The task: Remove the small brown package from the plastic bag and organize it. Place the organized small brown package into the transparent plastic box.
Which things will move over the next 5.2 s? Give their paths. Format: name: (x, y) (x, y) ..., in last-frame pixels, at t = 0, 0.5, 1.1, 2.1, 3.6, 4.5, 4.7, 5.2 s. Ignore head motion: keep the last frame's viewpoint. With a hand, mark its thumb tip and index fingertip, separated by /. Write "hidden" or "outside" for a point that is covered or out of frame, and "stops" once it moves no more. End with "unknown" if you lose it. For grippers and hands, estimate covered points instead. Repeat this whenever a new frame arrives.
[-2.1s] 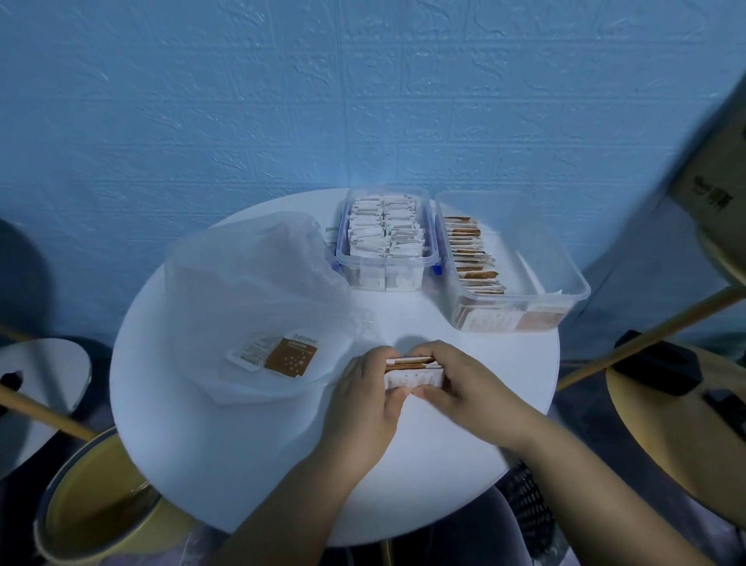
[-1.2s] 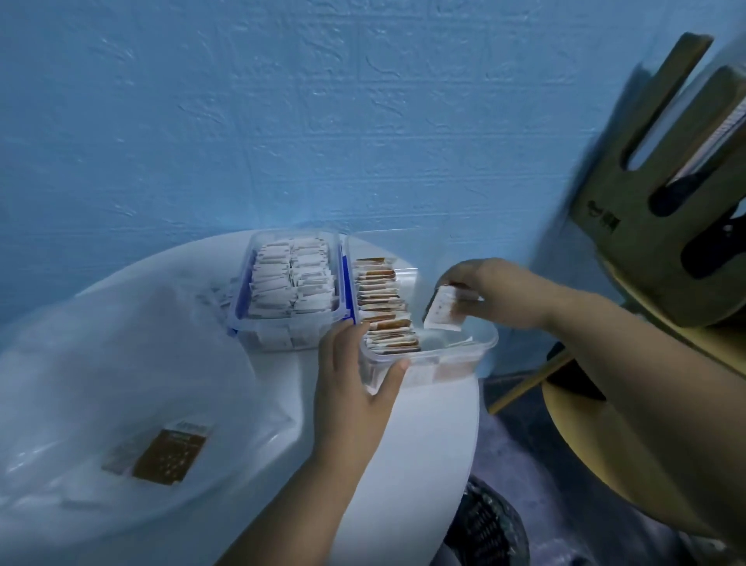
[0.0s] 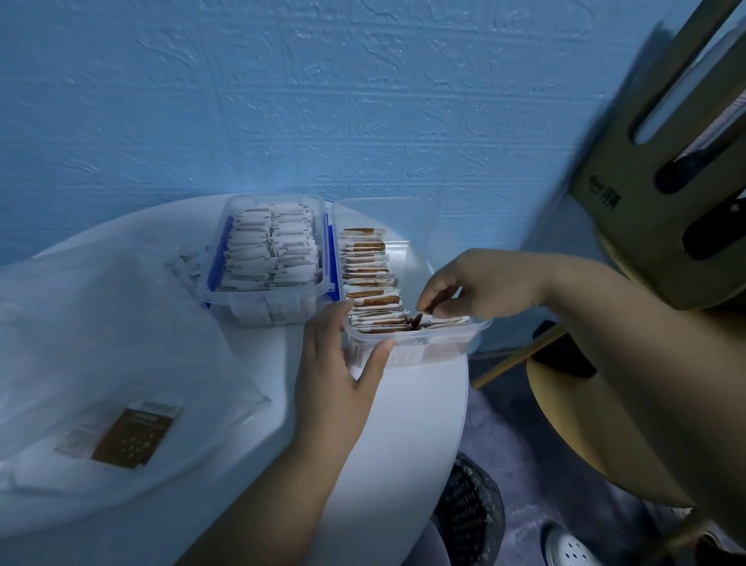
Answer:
few brown sachets: (129, 436) (137, 442) (147, 449) (185, 431) (433, 294) (434, 310) hidden hidden
translucent plastic bag: (107, 376) (107, 376) (107, 376) (107, 376) (107, 376) (107, 376) (107, 376) (36, 372)
left hand: (390, 336)/(351, 299) (120, 429)/(140, 416) (60, 475)/(82, 451) (85, 438)/(110, 439) (388, 337)/(358, 300) (381, 340)/(357, 299) (349, 349)/(333, 305) (146, 446)/(119, 371)
right hand: (430, 310)/(410, 310) (222, 396)/(203, 396) (144, 449)/(140, 410) (193, 443)/(194, 406) (442, 280)/(423, 277) (423, 305)/(413, 299) (383, 302)/(371, 292) (323, 354)/(305, 328)

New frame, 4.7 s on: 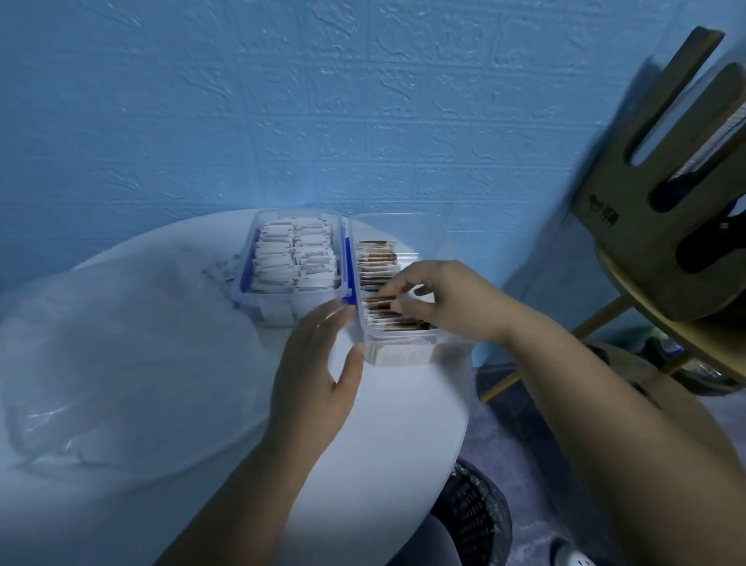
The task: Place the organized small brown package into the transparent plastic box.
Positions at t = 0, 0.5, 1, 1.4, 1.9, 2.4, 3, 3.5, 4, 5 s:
translucent plastic bag: (131, 364) (83, 363) (8, 348) (6, 391) stops
stack of brown and white sachets: hidden (189, 269) (189, 269) (176, 263) (204, 268) (202, 306) (229, 329) (228, 383) (287, 375) (278, 419)
bunch of small white sachets: hidden (226, 272) (226, 272) (226, 272) (215, 261) (178, 307) (167, 345) (157, 403) (205, 464) (203, 528)
left hand: (365, 344)/(351, 305) (189, 423)/(160, 362) (134, 378)/(110, 332) (172, 267)/(179, 257) (180, 263)/(193, 256) (172, 314)/(192, 298) (201, 317)/(217, 296) (206, 350)/(217, 328) (267, 392)/(260, 348) (238, 459)/(219, 400)
right hand: (395, 304)/(384, 295) (341, 350)/(325, 327) (335, 315)/(325, 306) (184, 333)/(176, 292) (188, 285)/(214, 257) (158, 353)/(191, 297) (178, 371)/(203, 326) (189, 390)/(201, 351) (274, 417)/(288, 362) (324, 434)/(323, 396)

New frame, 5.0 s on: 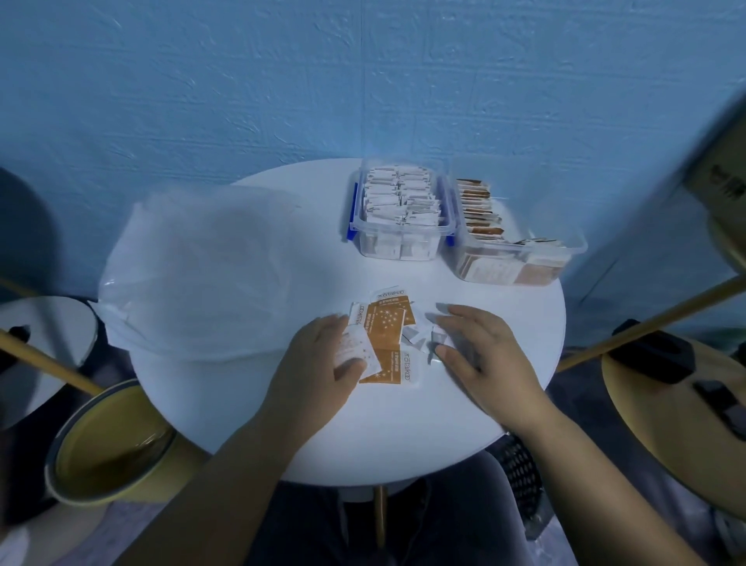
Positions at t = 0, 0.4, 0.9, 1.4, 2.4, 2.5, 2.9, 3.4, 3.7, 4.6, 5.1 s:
stack of brown and white sachets: (379, 336) (369, 337) (339, 332) (294, 321) (307, 317) (308, 318) (294, 318) (344, 319) (392, 361) (434, 366) (437, 372)
left hand: (359, 352)/(344, 305) (328, 319)/(322, 321) (310, 314)/(328, 315) (291, 309)/(288, 301) (303, 309)/(288, 296) (304, 309)/(289, 296) (285, 311)/(266, 294) (322, 314)/(324, 299) (395, 354)/(391, 336) (437, 379)/(420, 338) (432, 382)/(427, 356)
right hand: (433, 343)/(431, 315) (368, 379)/(371, 316) (378, 323)/(372, 327) (351, 331)/(361, 290) (366, 318)/(393, 291) (361, 319)/(380, 287) (364, 314)/(356, 293) (388, 307)/(393, 333) (418, 337)/(426, 372) (438, 378)/(428, 348) (440, 386)/(430, 362)

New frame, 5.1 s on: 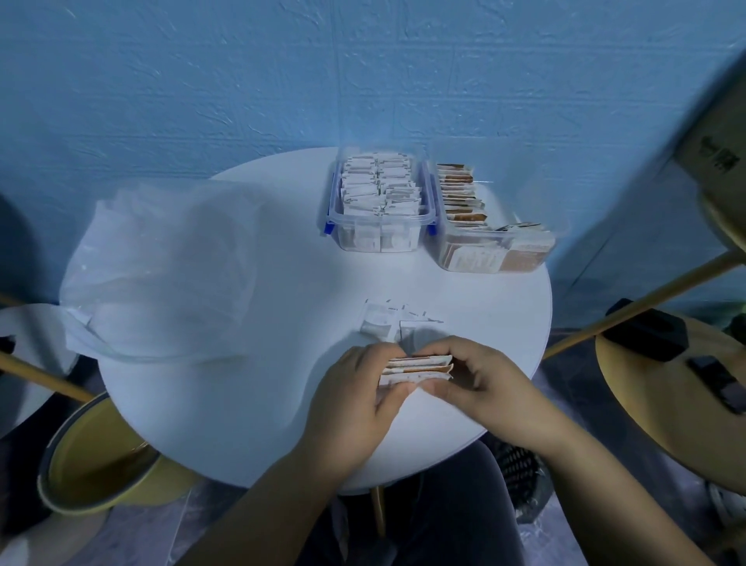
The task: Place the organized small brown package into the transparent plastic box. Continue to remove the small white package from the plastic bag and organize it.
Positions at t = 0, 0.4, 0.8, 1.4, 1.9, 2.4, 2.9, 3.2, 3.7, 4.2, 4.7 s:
stack of brown and white sachets: (416, 370) (494, 240) (518, 187) (513, 213) (518, 220) stops
bunch of small white sachets: (396, 323) (396, 323) (396, 323) (396, 323) (396, 323) (396, 323) (378, 323) (338, 346) (324, 353) (397, 321) (356, 318)
small white sachet: hidden hidden hidden hidden hidden hidden hidden (417, 333) (441, 324) (439, 323) (418, 329)
left hand: (411, 380)/(406, 353) (489, 256)/(473, 227) (497, 235)/(468, 206) (481, 237)/(453, 216) (481, 238)/(448, 215) (422, 247)/(419, 231) (372, 336)/(363, 318) (346, 336)/(330, 315) (343, 366)/(324, 338) (415, 314)/(419, 319) (351, 309)/(342, 293)
right hand: (420, 383)/(409, 359) (497, 259)/(493, 236) (528, 186)/(520, 177) (508, 215)/(496, 207) (503, 214)/(497, 215) (482, 204)/(469, 204) (396, 356)/(391, 303) (404, 355)/(395, 307) (418, 336)/(430, 291) (408, 337)/(428, 314) (403, 342)/(417, 292)

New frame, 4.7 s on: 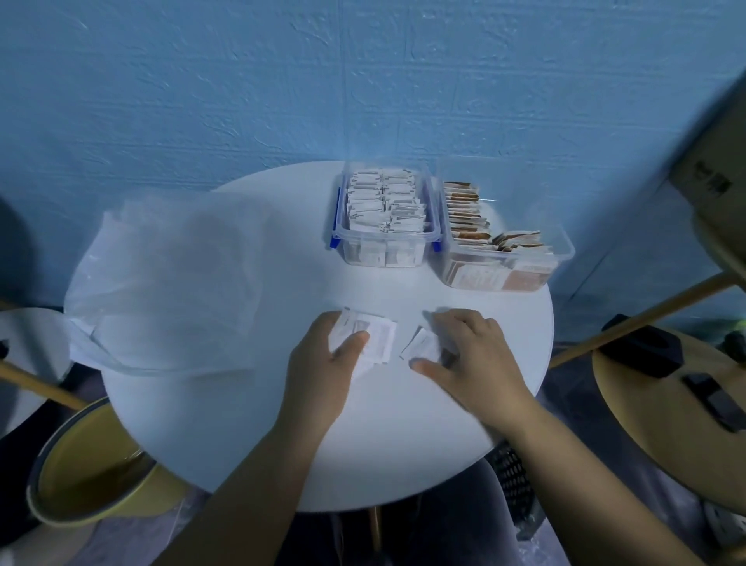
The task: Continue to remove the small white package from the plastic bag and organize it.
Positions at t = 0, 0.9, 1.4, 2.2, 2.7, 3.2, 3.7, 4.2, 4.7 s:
bunch of small white sachets: (364, 336) (334, 203) (316, 208) (319, 200) stops
small white sachet: (422, 345) (403, 194) (366, 195) (364, 202) (364, 205) (363, 210) (363, 212) (372, 210) (374, 210)
left hand: (357, 326)/(348, 309) (327, 188)/(321, 190) (306, 197)/(299, 198) (312, 192)/(300, 187) stops
right hand: (408, 359)/(422, 308) (407, 196)/(410, 186) (366, 189)/(358, 178) (365, 202)/(359, 197) (364, 199)/(365, 200) (363, 201)/(363, 204) (363, 200)/(364, 206) (374, 207)/(375, 206) (370, 201)/(371, 205)

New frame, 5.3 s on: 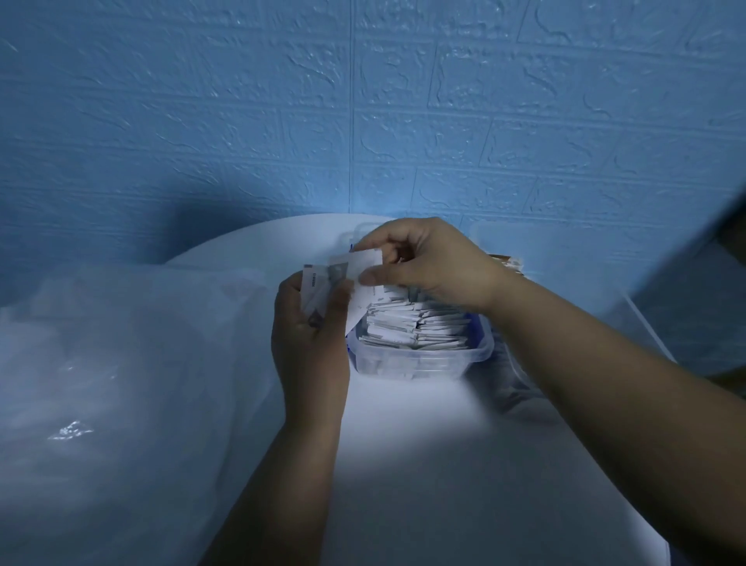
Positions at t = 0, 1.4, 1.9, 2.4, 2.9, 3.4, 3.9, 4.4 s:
small white sachet: (365, 271) (421, 254) (420, 252) hidden hidden hidden hidden hidden
small white sachet: hidden hidden hidden (347, 299) (387, 223) (379, 243) stops
left hand: (342, 276)/(329, 272) (332, 281)/(319, 273) (331, 281)/(319, 274) (304, 280)/(323, 278) (305, 282)/(312, 280) (308, 284)/(315, 280) (309, 284)/(318, 282) (312, 284)/(321, 284)
right hand: (360, 283)/(351, 254) (420, 247)/(418, 243) (424, 238)/(418, 239) (346, 292)/(347, 269) (394, 218)/(393, 212) (383, 238)/(379, 229) (383, 239)/(378, 231) (376, 240)/(381, 236)

